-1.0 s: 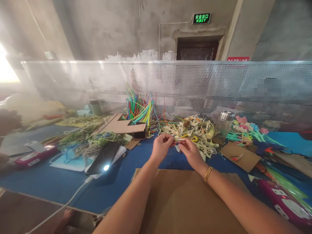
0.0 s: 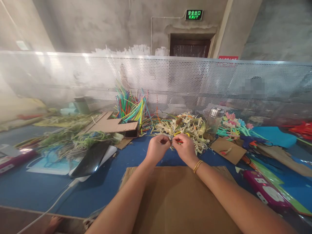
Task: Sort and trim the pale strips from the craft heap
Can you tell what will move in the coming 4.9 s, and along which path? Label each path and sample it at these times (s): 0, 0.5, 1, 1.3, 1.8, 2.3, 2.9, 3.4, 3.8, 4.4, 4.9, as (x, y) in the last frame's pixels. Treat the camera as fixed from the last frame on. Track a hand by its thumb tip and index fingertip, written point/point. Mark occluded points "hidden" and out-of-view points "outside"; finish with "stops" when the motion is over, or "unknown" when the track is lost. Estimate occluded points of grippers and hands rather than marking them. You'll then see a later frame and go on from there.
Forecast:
left hand: (169, 143)/(169, 146) (170, 140)/(169, 139) (171, 141)/(170, 138) (172, 141)/(171, 141) (170, 141)/(170, 142) (170, 142)/(169, 143) (170, 138)/(168, 140) (168, 134)/(167, 135) (169, 138)/(167, 140) (173, 141)/(170, 139) (169, 136)/(166, 137)
right hand: (174, 141)/(173, 143) (174, 139)/(172, 140) (173, 140)/(171, 139) (173, 140)/(171, 143) (172, 140)/(171, 138) (174, 140)/(172, 141) (172, 140)/(171, 137) (171, 139)/(171, 140) (167, 143)/(169, 143) (173, 137)/(172, 139) (176, 133)/(174, 137)

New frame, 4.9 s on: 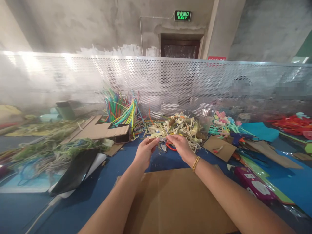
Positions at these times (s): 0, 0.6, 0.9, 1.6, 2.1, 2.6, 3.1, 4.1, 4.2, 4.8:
small pale strip bundle: (160, 138) (160, 139) (148, 135) (141, 132) (153, 136) (157, 136) (145, 131) (149, 134) (149, 134) (147, 132)
orange and yellow scissors: (170, 142) (170, 142) (170, 142) (163, 137) (164, 130) (168, 138) (179, 139) (167, 150) (166, 150) (167, 147)
left hand: (160, 139)/(158, 140) (164, 141)/(161, 145) (155, 136)/(152, 140) (144, 133)/(143, 134) (156, 140)/(158, 128) (159, 139)/(160, 135) (148, 132)/(146, 134) (153, 134)/(149, 138) (153, 134)/(148, 138) (150, 133)/(147, 135)
right hand: (168, 136)/(166, 140) (166, 141)/(166, 144) (176, 136)/(175, 137) (174, 136)/(171, 132) (178, 133)/(168, 131) (173, 141)/(174, 125) (174, 135)/(171, 136) (161, 145)/(164, 150) (160, 145)/(164, 151) (164, 140)/(165, 146)

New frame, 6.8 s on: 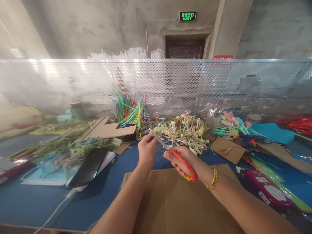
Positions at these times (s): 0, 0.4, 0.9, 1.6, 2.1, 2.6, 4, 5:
small pale strip bundle: (153, 133) (157, 130) (156, 132) (162, 136) (172, 142) stops
orange and yellow scissors: (175, 157) (184, 137) (172, 153) (176, 158) stops
left hand: (162, 137)/(159, 135) (161, 136)/(158, 134) (159, 134)/(157, 135) (168, 139)/(164, 139) (174, 145)/(171, 147) (175, 145)/(170, 148) (174, 147)/(170, 150) (172, 150)/(172, 151)
right hand: (162, 153)/(168, 160) (176, 140)/(181, 132) (175, 158)/(174, 149) (169, 147)/(170, 146) (179, 143)/(177, 141) (175, 146)/(176, 144) (173, 146)/(175, 149) (175, 149)/(175, 149)

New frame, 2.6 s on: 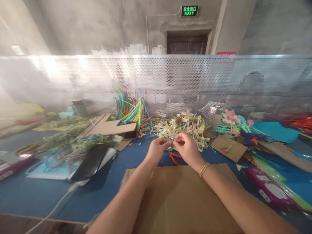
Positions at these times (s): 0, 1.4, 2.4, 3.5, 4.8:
small pale strip bundle: (172, 142) (171, 140) (172, 140) (165, 138) (172, 142)
left hand: (174, 142)/(170, 145) (174, 144)/(170, 147) (172, 147)/(172, 148) (167, 137)/(164, 141) (174, 143)/(170, 146)
right hand: (175, 143)/(176, 141) (173, 143)/(175, 146) (174, 146)/(175, 146) (175, 149)/(178, 150) (175, 144)/(175, 147)

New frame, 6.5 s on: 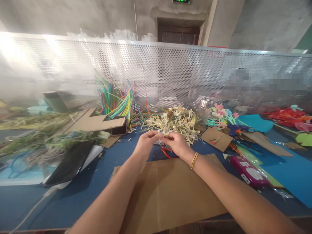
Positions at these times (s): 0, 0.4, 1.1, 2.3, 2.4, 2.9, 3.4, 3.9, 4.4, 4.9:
left hand: (165, 135)/(162, 136) (164, 134)/(162, 136) (166, 136)/(162, 134) (160, 131)/(158, 131) (161, 131)/(159, 132) (167, 139)/(163, 140) (167, 139)/(164, 141) (167, 140)/(164, 144) (166, 137)/(161, 140) (163, 133)/(161, 137)
right hand: (160, 139)/(161, 142) (160, 141)/(163, 144) (165, 134)/(166, 133) (161, 140)/(162, 141) (162, 138)/(163, 139) (166, 138)/(167, 134) (165, 140)/(166, 141) (163, 140)/(166, 144) (162, 139)/(164, 141) (164, 138)/(164, 140)

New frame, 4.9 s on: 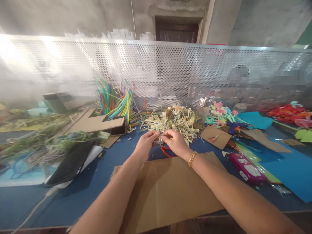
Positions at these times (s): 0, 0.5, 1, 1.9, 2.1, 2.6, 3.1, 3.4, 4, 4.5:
left hand: (162, 132)/(159, 136) (158, 130)/(155, 134) (165, 137)/(159, 136) (166, 139)/(161, 136) (165, 139)/(163, 134) (161, 133)/(160, 130) (167, 139)/(168, 139) (165, 138)/(165, 138) (166, 137)/(167, 138) (165, 134)/(166, 135)

